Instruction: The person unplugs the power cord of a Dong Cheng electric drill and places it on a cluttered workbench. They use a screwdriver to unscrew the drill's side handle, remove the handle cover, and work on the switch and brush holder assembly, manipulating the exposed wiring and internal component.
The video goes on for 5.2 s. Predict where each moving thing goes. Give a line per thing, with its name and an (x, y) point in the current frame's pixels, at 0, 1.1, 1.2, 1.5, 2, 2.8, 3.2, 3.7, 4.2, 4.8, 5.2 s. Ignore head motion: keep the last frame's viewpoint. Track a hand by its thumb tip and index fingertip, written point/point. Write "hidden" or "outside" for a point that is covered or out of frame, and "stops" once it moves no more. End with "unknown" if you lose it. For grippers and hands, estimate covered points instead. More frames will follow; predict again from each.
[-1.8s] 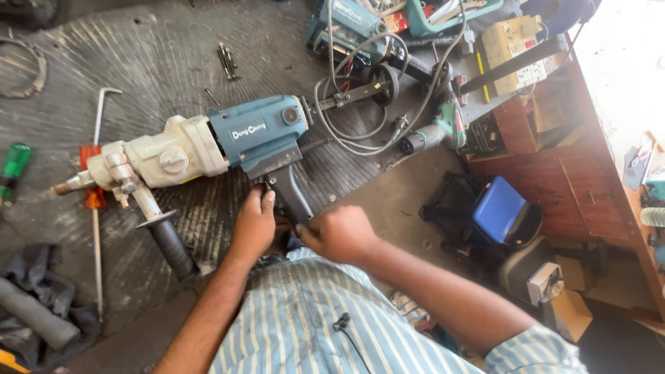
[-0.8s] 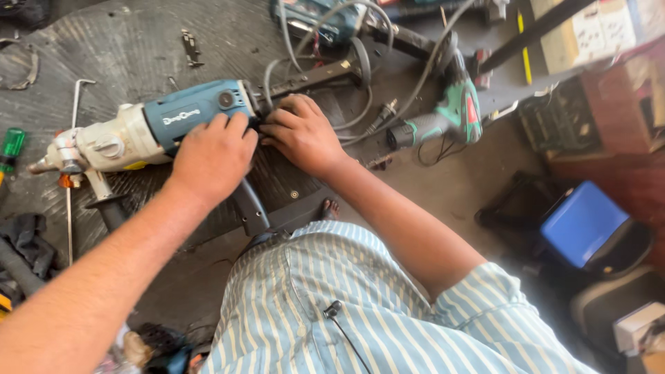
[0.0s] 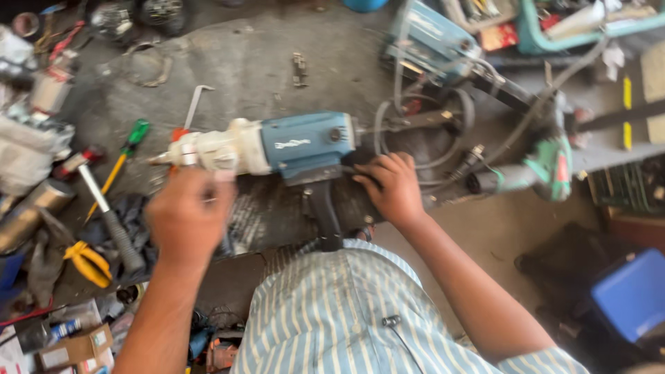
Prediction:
teal and grey Dong Cheng drill: (272, 145) (272, 145) (272, 145) (265, 145) (263, 145) (258, 147) (258, 142) (263, 138) (275, 139) (281, 137) (268, 131)
long red-handled screwdriver: (179, 140) (394, 205) (397, 197) (389, 190) (387, 171) (373, 165) (412, 170) (331, 186) (189, 239) (170, 183) (166, 236)
black plastic handle cover: (320, 203) (320, 203) (320, 203) (302, 198) (302, 197) (301, 199) (303, 201) (306, 196) (309, 189) (326, 188) (318, 124)
left hand: (240, 159)/(225, 172) (349, 204)/(340, 186) (330, 207)/(280, 191) (327, 212)/(271, 196) (326, 217)/(270, 186) (326, 218)/(267, 191) (332, 239)/(294, 227) (336, 226)/(309, 216) (184, 238)/(188, 222) (177, 226)/(156, 198) (127, 222)/(124, 204)
right hand: (344, 169)/(346, 156) (430, 231)/(426, 217) (432, 220)/(434, 204) (427, 212)/(429, 194) (422, 178)/(424, 166) (414, 174)/(434, 158) (448, 179)/(452, 165) (374, 213)/(360, 188) (287, 256)/(268, 228) (331, 233)/(349, 193) (327, 99)/(363, 100)

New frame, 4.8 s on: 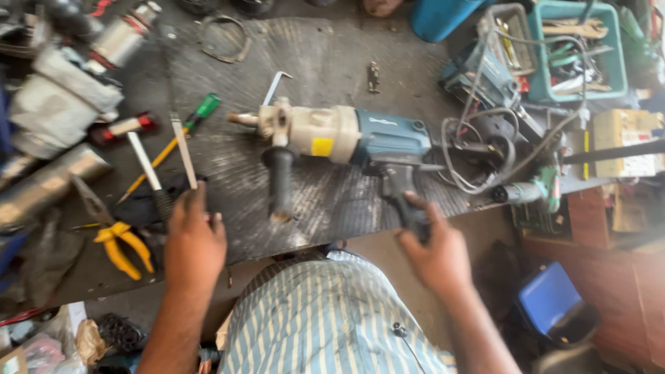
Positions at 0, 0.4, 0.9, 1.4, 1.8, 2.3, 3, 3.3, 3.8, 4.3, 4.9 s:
teal and grey Dong Cheng drill: (366, 138) (379, 130) (459, 115) (421, 111) (396, 103) (389, 101) (376, 106) (381, 110) (380, 110) (383, 125) (384, 126)
long red-handled screwdriver: (189, 171) (193, 226) (378, 230) (637, 98) (591, 95) (583, 98) (585, 88) (641, 109) (413, 146) (311, 162) (268, 210)
black plastic handle cover: (400, 189) (439, 131) (455, 122) (455, 122) (455, 122) (455, 122) (455, 122) (455, 122) (455, 122) (455, 122) (422, 133)
left hand: (217, 218)/(200, 184) (185, 208)/(181, 187) (400, 229)/(411, 187) (491, 155)/(497, 132) (470, 144)/(471, 127) (466, 147)/(475, 125) (458, 143)/(465, 134) (455, 142)/(482, 137) (475, 162)/(490, 141) (298, 183)/(293, 174) (405, 162)/(373, 105)
right hand: (398, 231)/(414, 196) (462, 111)/(468, 116) (561, 206)/(560, 132) outside/(650, 79) (645, 91)/(589, 88) (639, 97)/(583, 94) (642, 92)/(570, 125) outside/(596, 115) outside/(630, 105) (445, 122)/(425, 101) (414, 142)/(369, 114)

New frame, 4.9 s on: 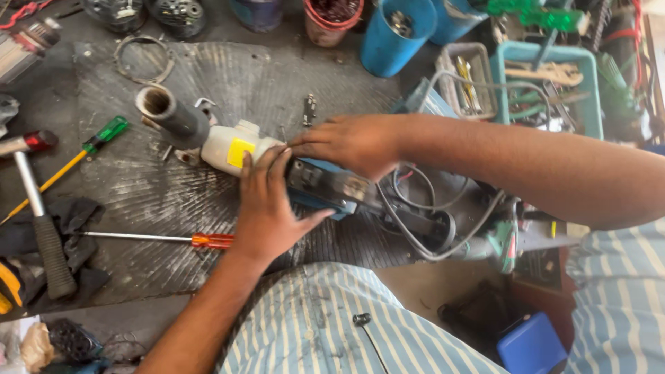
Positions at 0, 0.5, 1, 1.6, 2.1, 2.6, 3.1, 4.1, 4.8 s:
teal and grey Dong Cheng drill: (294, 171) (251, 153) (279, 179) (278, 188) (275, 206) (272, 200) (262, 201) stops
black plastic handle cover: (332, 185) (314, 204) (349, 125) (324, 106) (342, 141) stops
trigger switch with wires: hidden hidden (311, 253) (295, 256) (284, 298) (293, 275) (295, 276) (271, 284) (270, 278)
left hand: (329, 210)/(283, 147) (319, 213)/(273, 164) (296, 230)/(273, 182) (291, 288)/(289, 253) (278, 333)/(279, 277) (286, 300)/(277, 261) (291, 278)/(281, 274) (256, 292)/(260, 274) (276, 307)/(259, 261)
right hand: (346, 187)/(289, 154) (330, 206)/(284, 186) (372, 166)/(309, 101) (330, 156)/(365, 96) (339, 256)/(344, 198) (350, 244)/(360, 218) (304, 309)/(317, 283) (322, 271)/(345, 248) (317, 270)/(342, 256)

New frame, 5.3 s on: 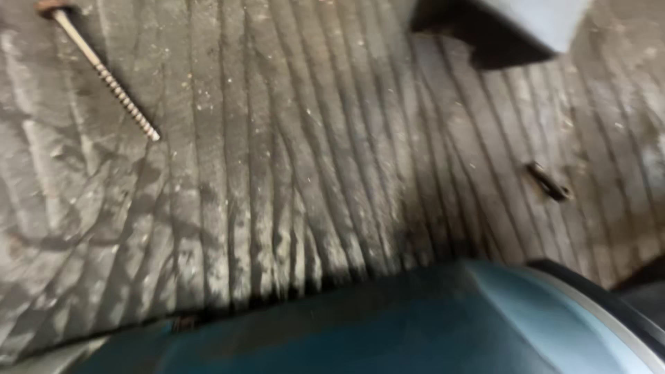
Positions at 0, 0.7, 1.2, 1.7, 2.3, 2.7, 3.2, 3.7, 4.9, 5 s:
left hand: (330, 371)/(277, 296) outside/(275, 359) outside outside outside outside outside outside outside outside
right hand: (428, 360)/(467, 341) outside outside/(483, 371) outside/(472, 355) outside outside outside outside outside outside

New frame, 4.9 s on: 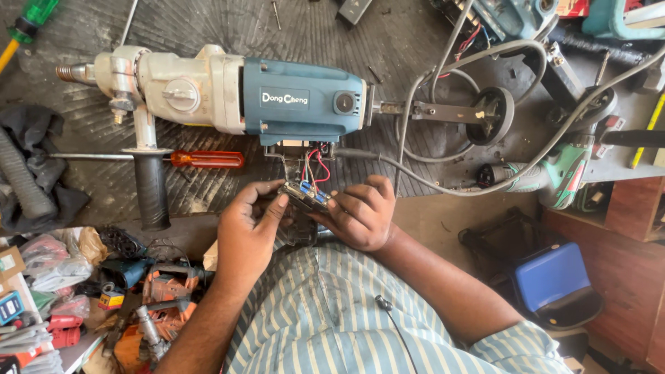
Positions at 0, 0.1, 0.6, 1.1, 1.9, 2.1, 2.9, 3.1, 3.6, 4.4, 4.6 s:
trigger switch with wires: (306, 197) (306, 198) (316, 199) (318, 202) (283, 183) hidden hidden hidden hidden hidden hidden
left hand: (289, 195)/(288, 182) (289, 193)/(286, 185) (301, 198)/(293, 185) (305, 204)/(296, 181) (308, 196)/(285, 166) (321, 170)/(318, 148) (320, 149)/(308, 113) (317, 148)/(305, 124) (314, 165)/(310, 146) (331, 164)/(313, 150) (321, 155)/(307, 141)
right hand: (306, 207)/(328, 203) (304, 207)/(327, 201) (307, 204)/(343, 198) (304, 218)/(334, 192) (350, 187)/(352, 174) (346, 171)/(352, 145) (347, 147)/(350, 148) (353, 151)/(355, 154) (352, 154)/(349, 138) stops

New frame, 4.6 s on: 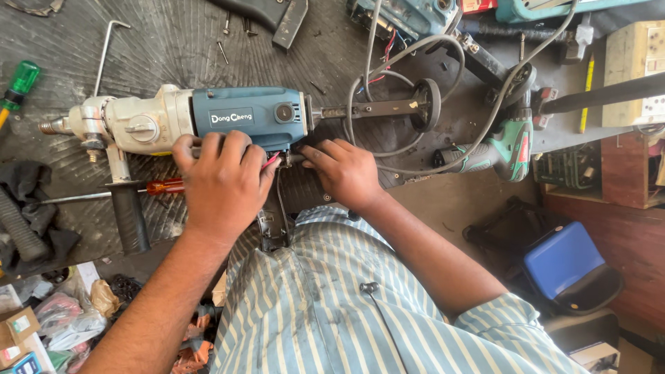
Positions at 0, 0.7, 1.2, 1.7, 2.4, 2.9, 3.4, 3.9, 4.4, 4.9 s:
long red-handled screwdriver: (146, 189) (146, 189) (146, 189) (146, 189) (146, 189) (171, 184) (194, 217) (244, 131) (248, 139) (254, 149)
left hand: (278, 165)/(260, 154) (270, 162)/(275, 120) (270, 160)/(272, 121) (273, 156)/(269, 101) (32, 192)/(30, 178) (106, 219)/(98, 201) (178, 235)/(170, 205) (279, 183)/(274, 163) (276, 172)/(272, 155) (263, 167)/(273, 156)
right hand: (304, 162)/(301, 147) (308, 169)/(302, 150) (456, 185)/(470, 150) (452, 174)/(465, 149) (267, 233)/(275, 221) (185, 209)/(178, 191) (213, 242)/(212, 223) (222, 191)/(208, 143) (235, 173)/(222, 161) (183, 206)/(194, 178)

